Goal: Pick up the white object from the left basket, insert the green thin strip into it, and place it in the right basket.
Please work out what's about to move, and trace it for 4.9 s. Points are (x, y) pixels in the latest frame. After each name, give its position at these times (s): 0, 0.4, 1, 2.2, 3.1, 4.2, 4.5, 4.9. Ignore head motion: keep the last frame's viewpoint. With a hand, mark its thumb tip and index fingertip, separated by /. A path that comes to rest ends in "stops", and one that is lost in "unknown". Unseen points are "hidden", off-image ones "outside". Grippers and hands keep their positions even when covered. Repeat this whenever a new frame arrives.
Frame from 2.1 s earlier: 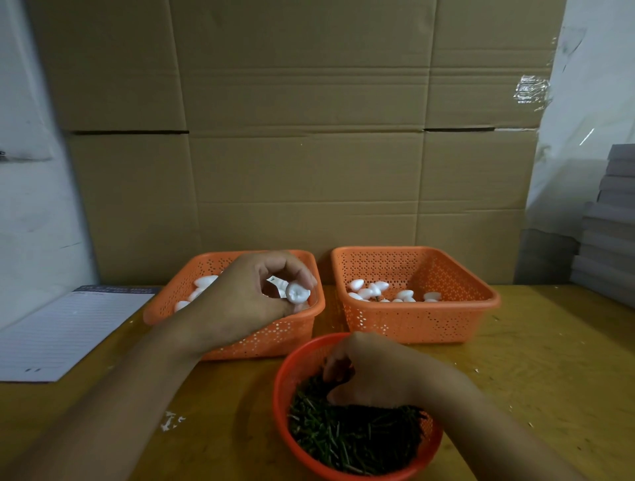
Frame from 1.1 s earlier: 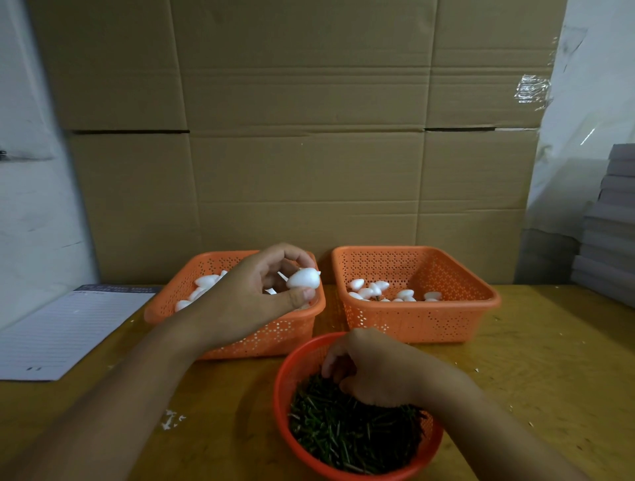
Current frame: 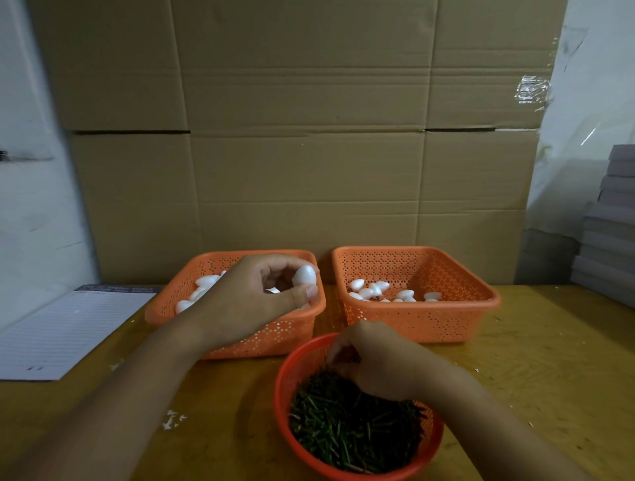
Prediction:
white foam egg: (305, 277) (303, 267) (301, 275) (295, 270) (292, 276) (289, 253) (297, 259) (301, 267)
thin green stem: hidden hidden (338, 289) (350, 288) (330, 288) (329, 288) (329, 287) (328, 279)
left hand: (315, 289)/(319, 278) (307, 269)/(315, 279) (307, 292)/(308, 265) (309, 286)/(304, 259) (308, 294)/(314, 268) (282, 230)/(312, 246) (298, 261)/(310, 244) (315, 281)/(309, 259)
right hand: (343, 363)/(322, 363) (334, 312)/(321, 315) (344, 305)/(327, 291) (333, 296)/(339, 289) (337, 296)/(332, 297) (339, 296)/(330, 298) (337, 296)/(329, 289) (337, 286)/(333, 293)

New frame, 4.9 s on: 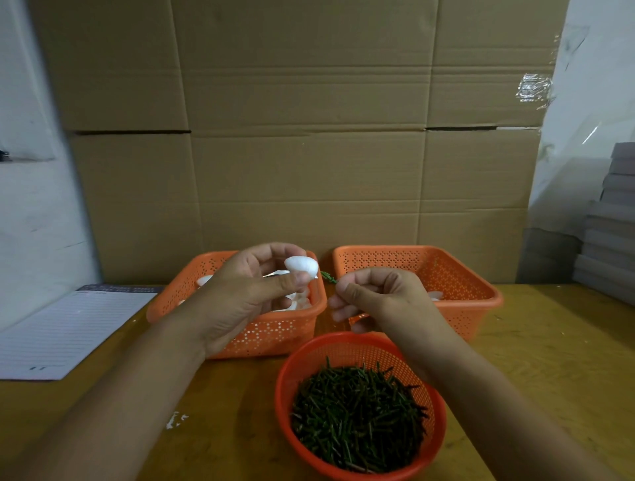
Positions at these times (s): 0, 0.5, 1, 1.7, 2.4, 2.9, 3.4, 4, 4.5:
white foam egg: (302, 266) (312, 276) (317, 281) (332, 271) (326, 271) (327, 267) (323, 274) (327, 267) (327, 270)
left hand: (316, 280)/(310, 258) (322, 289)/(320, 268) (325, 296)/(328, 273) (331, 283)/(327, 262) (330, 280)/(328, 262) (325, 278)/(325, 259) (328, 282)/(330, 264) (326, 274)/(329, 258) (325, 280)/(328, 260)
right hand: (338, 285)/(334, 292) (336, 290)/(329, 298) (333, 289)/(325, 296) (329, 296)/(326, 305) (332, 293)/(326, 303) (334, 288)/(327, 300) (332, 292)/(326, 302) (334, 285)/(324, 300) (331, 288)/(321, 303)

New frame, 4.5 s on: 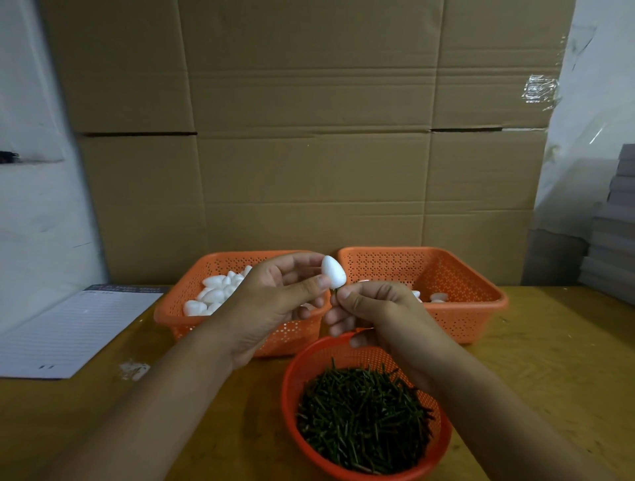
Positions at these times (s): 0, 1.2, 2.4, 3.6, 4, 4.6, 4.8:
left hand: (331, 281)/(334, 262) (332, 277)/(331, 257) (256, 284)/(241, 282) (259, 293)/(247, 274) (259, 293)/(249, 273) (258, 292)/(253, 297) (256, 293)/(252, 304)
right hand: (337, 290)/(327, 304) (338, 286)/(330, 299) (407, 287)/(396, 280) (401, 285)/(389, 278) stops

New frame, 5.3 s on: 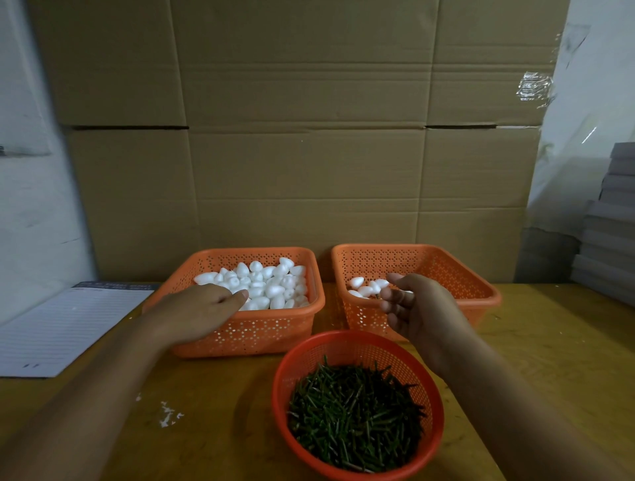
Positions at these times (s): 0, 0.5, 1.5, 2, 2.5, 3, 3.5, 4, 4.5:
white foam egg: hidden hidden (293, 267) (294, 257) (298, 261) (303, 268) (297, 252) (298, 256) (302, 262)
left hand: (246, 288)/(227, 324) (255, 265)/(251, 296) (306, 293)/(306, 260) (310, 277)/(311, 249) (310, 278)/(322, 241) (311, 293)/(309, 265) (297, 224)/(315, 240) (310, 285)/(308, 244) (320, 289)/(311, 249)
right hand: (395, 283)/(383, 276) (395, 283)/(383, 275) (396, 284)/(384, 274) (394, 284)/(384, 275) (394, 285)/(384, 275) (396, 285)/(383, 275) (336, 338)/(330, 340) (340, 403)/(317, 387) (339, 389)/(324, 386)

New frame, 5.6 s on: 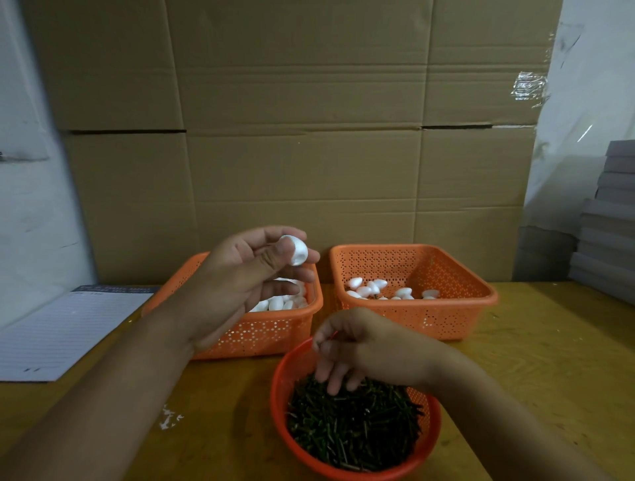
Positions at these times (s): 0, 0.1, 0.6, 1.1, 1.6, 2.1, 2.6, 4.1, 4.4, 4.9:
white foam egg: (295, 250) (291, 247) (276, 360) (238, 368) (196, 376) (148, 385) (148, 385) (302, 285) (315, 294) (324, 294)
left hand: (298, 233)/(311, 234) (287, 224)/(311, 236) (288, 250)/(297, 253) (283, 265)/(293, 271) (275, 260)/(282, 266) (248, 253)/(258, 255) (195, 263)/(200, 266) (307, 300)/(309, 264) (314, 311)/(325, 269) (325, 307)/(331, 273)
right hand: (322, 343)/(314, 352) (317, 335)/(314, 343) (333, 299)/(321, 284) (324, 317)/(317, 312) (327, 317)/(316, 319) (327, 318)/(317, 319) (328, 317)/(317, 318) (326, 320)/(315, 320) (327, 321)/(315, 322) (326, 323)/(320, 326)

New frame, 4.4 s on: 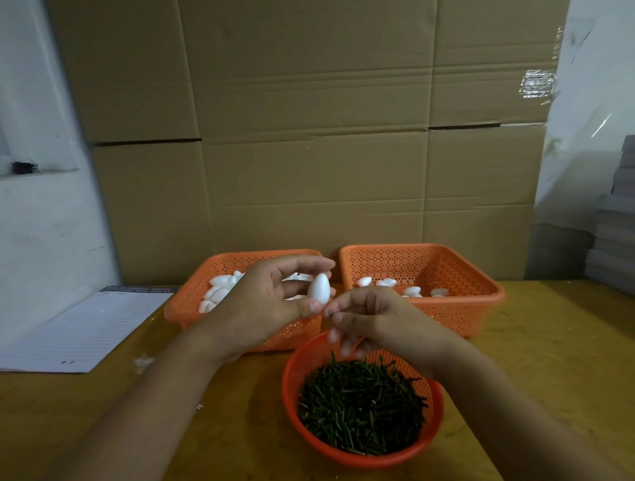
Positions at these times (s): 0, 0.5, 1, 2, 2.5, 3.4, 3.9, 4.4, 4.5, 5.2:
white foam egg: (319, 290) (327, 290) (320, 280) (308, 275) (311, 274) (320, 284) (330, 270) (324, 276) stops
thin green stem: hidden hidden hidden (326, 306) (330, 283) hidden hidden hidden hidden hidden
left hand: (322, 307)/(332, 269) (332, 303)/(337, 272) (310, 258)/(336, 284) (315, 285)/(320, 265) (316, 273)/(321, 268) (331, 297)/(323, 274) (328, 282)/(319, 266) (329, 285)/(326, 270) (328, 285)/(326, 269) (333, 282)/(330, 261)
right hand: (334, 317)/(324, 318) (334, 319)/(328, 322) (331, 318)/(328, 323) (333, 313)/(325, 307) (341, 289)/(335, 298) (337, 292)/(334, 305) (340, 286)/(338, 293) (333, 295)/(332, 303) (332, 293)/(330, 302) (329, 298)/(322, 305)

